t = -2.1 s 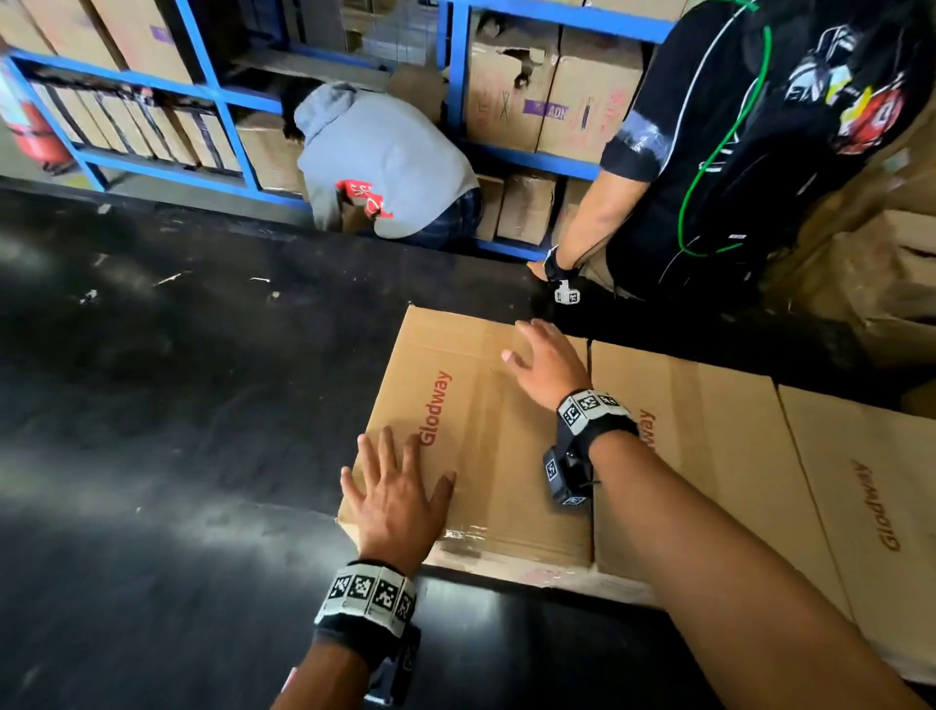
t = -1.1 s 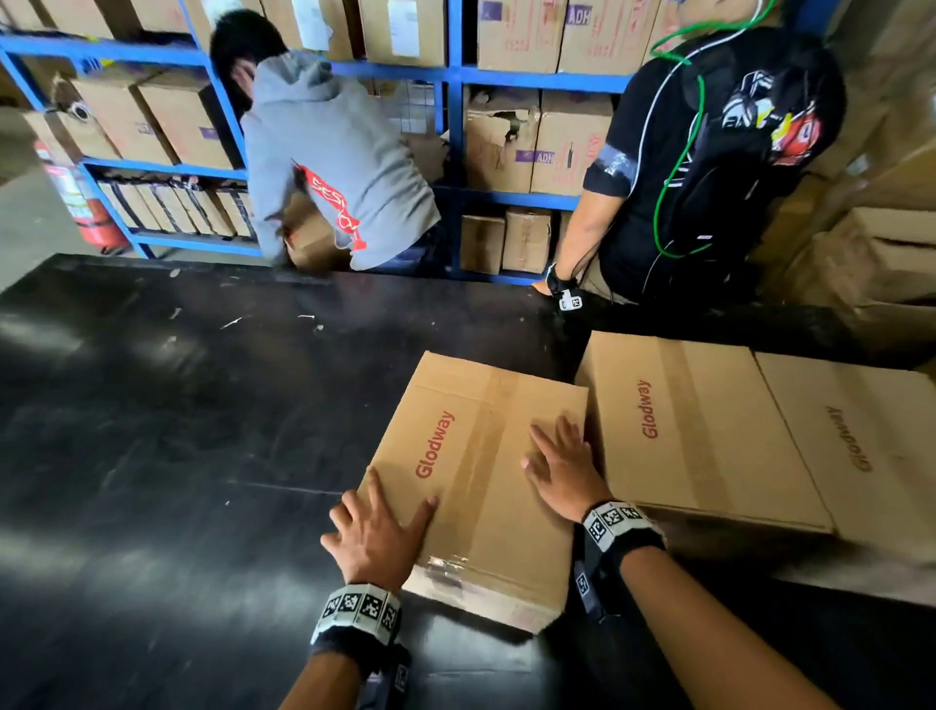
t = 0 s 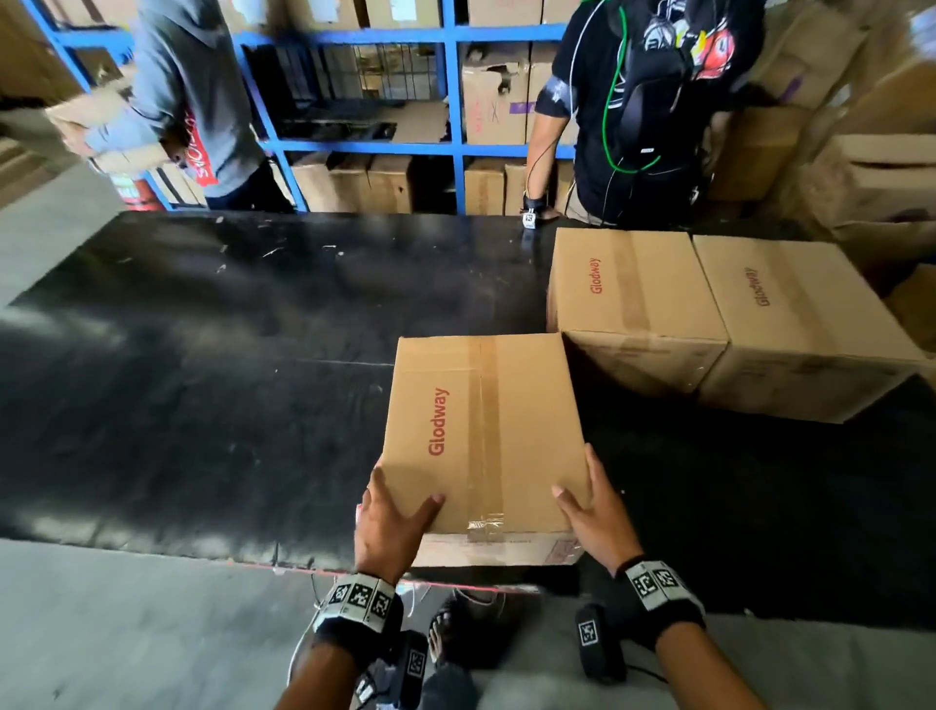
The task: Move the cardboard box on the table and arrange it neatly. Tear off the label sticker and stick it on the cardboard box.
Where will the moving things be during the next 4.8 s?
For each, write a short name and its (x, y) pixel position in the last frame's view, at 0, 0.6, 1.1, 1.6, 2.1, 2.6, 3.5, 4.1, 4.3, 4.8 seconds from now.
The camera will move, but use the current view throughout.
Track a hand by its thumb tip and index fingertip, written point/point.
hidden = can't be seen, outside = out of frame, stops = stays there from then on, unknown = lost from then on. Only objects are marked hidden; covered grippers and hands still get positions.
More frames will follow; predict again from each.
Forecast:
Glodway cardboard box: (483, 444) (499, 439) (501, 427) (503, 435) stops
red and white label sticker: hidden hidden (376, 507) (372, 502) (362, 445) (392, 444) (413, 427) (415, 427) (414, 427) (396, 437)
left hand: (443, 493)/(386, 470) (393, 467)/(389, 463) (364, 523)/(363, 505) (360, 512)/(361, 506) (348, 453)/(355, 451) (373, 440)/(380, 442) (372, 439)/(384, 443) (375, 438)/(385, 441) (375, 436)/(382, 440) (381, 444)/(386, 445)
right hand: (553, 486)/(588, 442) (548, 482)/(576, 442) (373, 503)/(405, 463) (371, 499)/(404, 456) (383, 489)/(403, 447) (391, 469)/(392, 422) (420, 449)/(419, 430) (422, 449)/(419, 428) (424, 451)/(420, 429) (393, 445)/(388, 436)

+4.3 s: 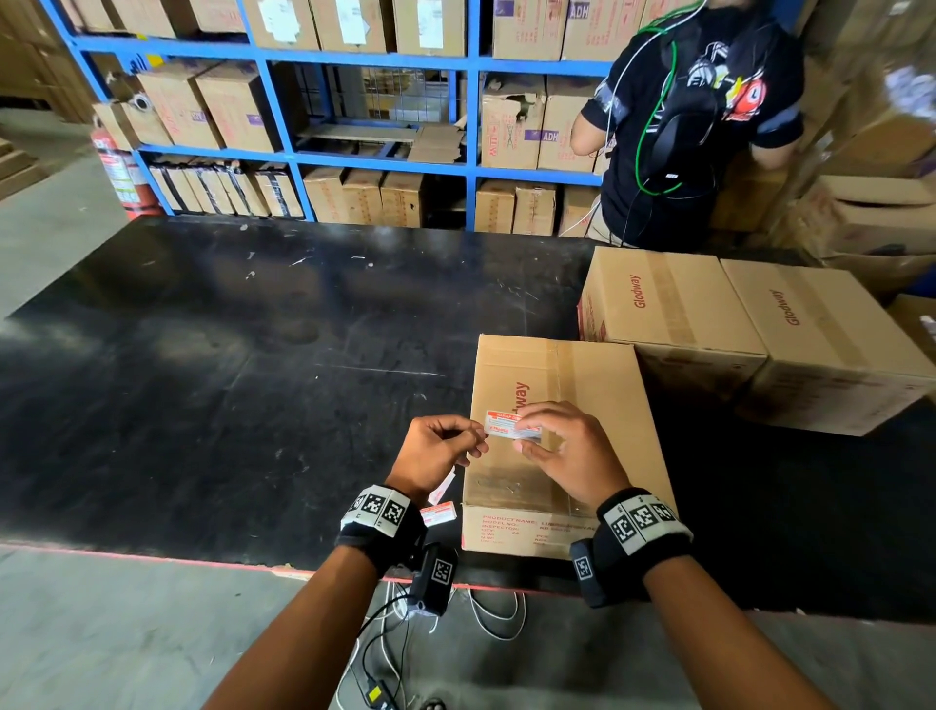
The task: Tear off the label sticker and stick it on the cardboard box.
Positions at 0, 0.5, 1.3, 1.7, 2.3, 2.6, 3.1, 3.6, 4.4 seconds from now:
red and white label sticker: (512, 426) (497, 435) (496, 426) (509, 394) (522, 398) (511, 400) (523, 410) (518, 430) (504, 434)
white sticker backing paper: hidden hidden (475, 429) (415, 422) (449, 413) (455, 419) stops
left hand: (475, 434)/(484, 438) (480, 442)/(487, 443) (456, 443)/(464, 446) (402, 418)/(407, 426) (456, 429)/(452, 425) (447, 434)/(428, 432) (520, 408)/(522, 419) (514, 430)/(517, 432) (482, 435)/(493, 433)
right hand: (523, 448)/(519, 427) (499, 442)/(492, 433) (512, 427)/(507, 431) (533, 391)/(529, 400) (544, 400)/(540, 399) (535, 401)/(528, 402) (535, 418)/(530, 418) (525, 445)/(513, 428) (527, 439)/(523, 437)

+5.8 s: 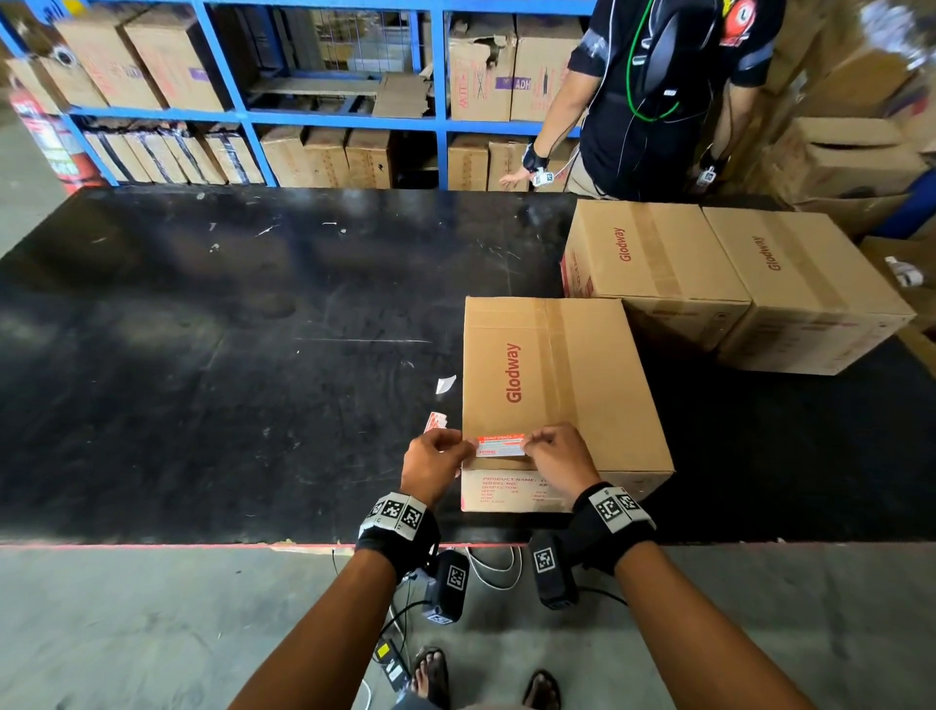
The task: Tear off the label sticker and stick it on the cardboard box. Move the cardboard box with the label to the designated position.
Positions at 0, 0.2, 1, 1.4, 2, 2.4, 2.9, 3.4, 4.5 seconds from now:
red and white label sticker: (500, 445) (502, 447) (500, 449) (499, 449) (500, 449) (509, 449) (466, 272) stops
left hand: (478, 445)/(467, 444) (480, 443)/(466, 442) (479, 447)/(462, 442) (480, 447)/(462, 441) (481, 448)/(464, 442) (511, 473)/(511, 445) (513, 496)/(493, 446) (532, 510)/(533, 444) (513, 426)/(467, 390)
right hand: (528, 448)/(523, 456) (530, 448)/(522, 458) (528, 445)/(525, 454) (527, 442)/(532, 448) (527, 445)/(539, 444) (545, 440)/(548, 437) (549, 432)/(551, 436) (558, 434)/(554, 439) (616, 415)/(636, 389)

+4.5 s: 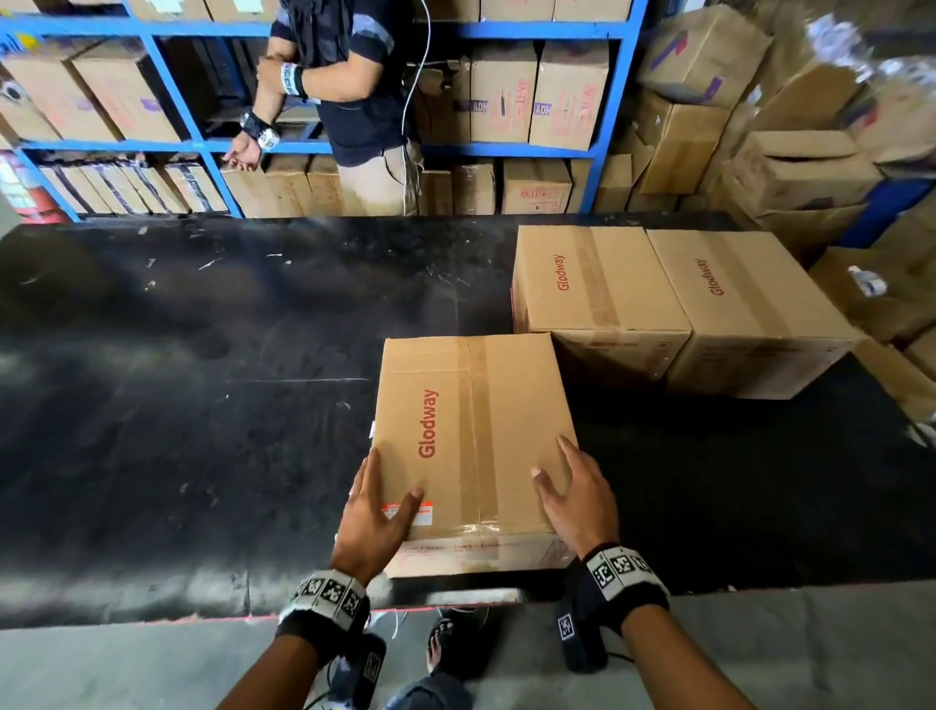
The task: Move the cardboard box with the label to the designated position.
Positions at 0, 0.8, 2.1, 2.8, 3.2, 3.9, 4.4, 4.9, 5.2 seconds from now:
Glodway cardboard box: (474, 449) (376, 359) (442, 281) (449, 295) stops
Glodway cardboard box: (597, 297) (597, 297) (597, 297) (597, 297) (587, 297) (578, 308) (599, 366) (603, 458) (543, 485)
left hand: (420, 487)/(375, 445) (317, 375)/(279, 343) (404, 288)/(374, 267) (440, 302)/(414, 277) (598, 292)/(566, 275) (587, 304)/(566, 281) (604, 377)/(579, 349) (596, 506)/(566, 465) (532, 551)/(506, 503)
right hand: (537, 467)/(562, 435) (436, 349)/(463, 328) (466, 295)/(485, 281) (512, 302)/(524, 286) (596, 279)/(600, 265) (578, 237)/(584, 223) (592, 287)/(600, 267) (596, 372)/(609, 342) (530, 403)/(543, 363)

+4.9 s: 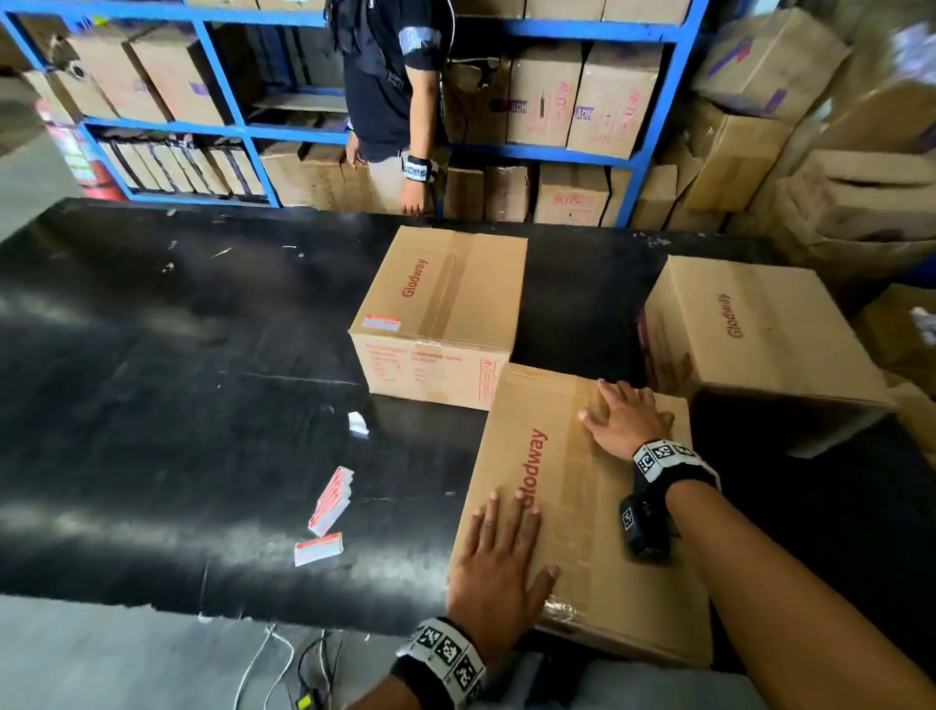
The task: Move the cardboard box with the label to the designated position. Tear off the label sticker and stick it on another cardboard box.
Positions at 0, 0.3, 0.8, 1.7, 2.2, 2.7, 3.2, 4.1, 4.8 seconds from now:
Glodway cardboard box: (582, 505) (511, 526) (499, 493) stops
red and white label sticker: hidden hidden hidden (316, 553) (313, 545) (312, 523) (326, 518) (354, 511) (359, 518)
left hand: (551, 569)/(528, 516) (470, 610)/(454, 550) (452, 553)/(437, 500) (301, 571)/(297, 561) (306, 569)/(298, 562) (290, 561)/(289, 561) (309, 545)/(315, 543) (293, 593)/(299, 587) (320, 540)/(332, 540)
right hand: (581, 413)/(602, 381) (501, 440)/(524, 397) (464, 485)/(470, 444) (353, 546)/(390, 494) (352, 545)/(391, 493) (354, 546)/(390, 493) (313, 563)/(333, 531) (342, 546)/(355, 523) (346, 557)/(364, 527)

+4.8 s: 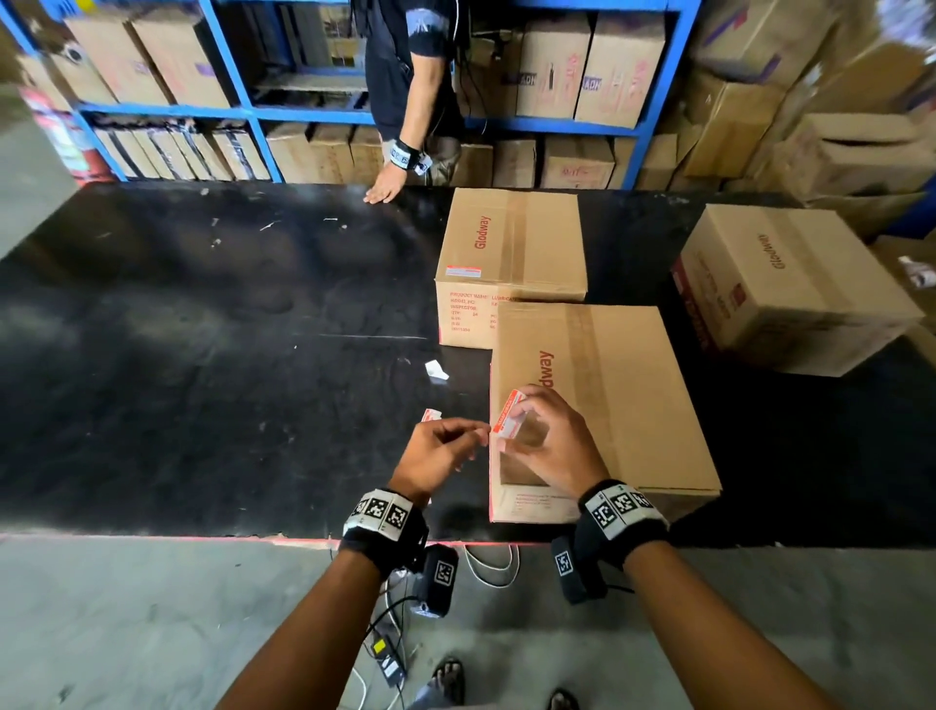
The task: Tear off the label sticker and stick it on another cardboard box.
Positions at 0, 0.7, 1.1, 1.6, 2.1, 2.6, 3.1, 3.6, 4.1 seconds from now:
red and white label sticker: (509, 414) (522, 423) (519, 424) (515, 444) (512, 419) (541, 407) (552, 406) (548, 412) (547, 422)
white sticker backing paper: hidden hidden hidden hidden (498, 419) (451, 452) (462, 448) hidden hidden
left hand: (482, 432)/(489, 433) (500, 445)/(508, 447) (500, 444)/(509, 444) (504, 441)/(511, 445) (476, 432)/(486, 435) (448, 455)/(447, 469) (479, 399)/(475, 400) (544, 417)/(548, 411) (522, 414)/(527, 408)
right hand: (501, 448)/(515, 421) (519, 456)/(527, 426) (523, 446)/(524, 441) (516, 448)/(515, 446) (531, 418)/(524, 422) (570, 406)/(564, 413) (582, 408)/(576, 414) (554, 415)/(545, 418) (575, 432)/(567, 428)

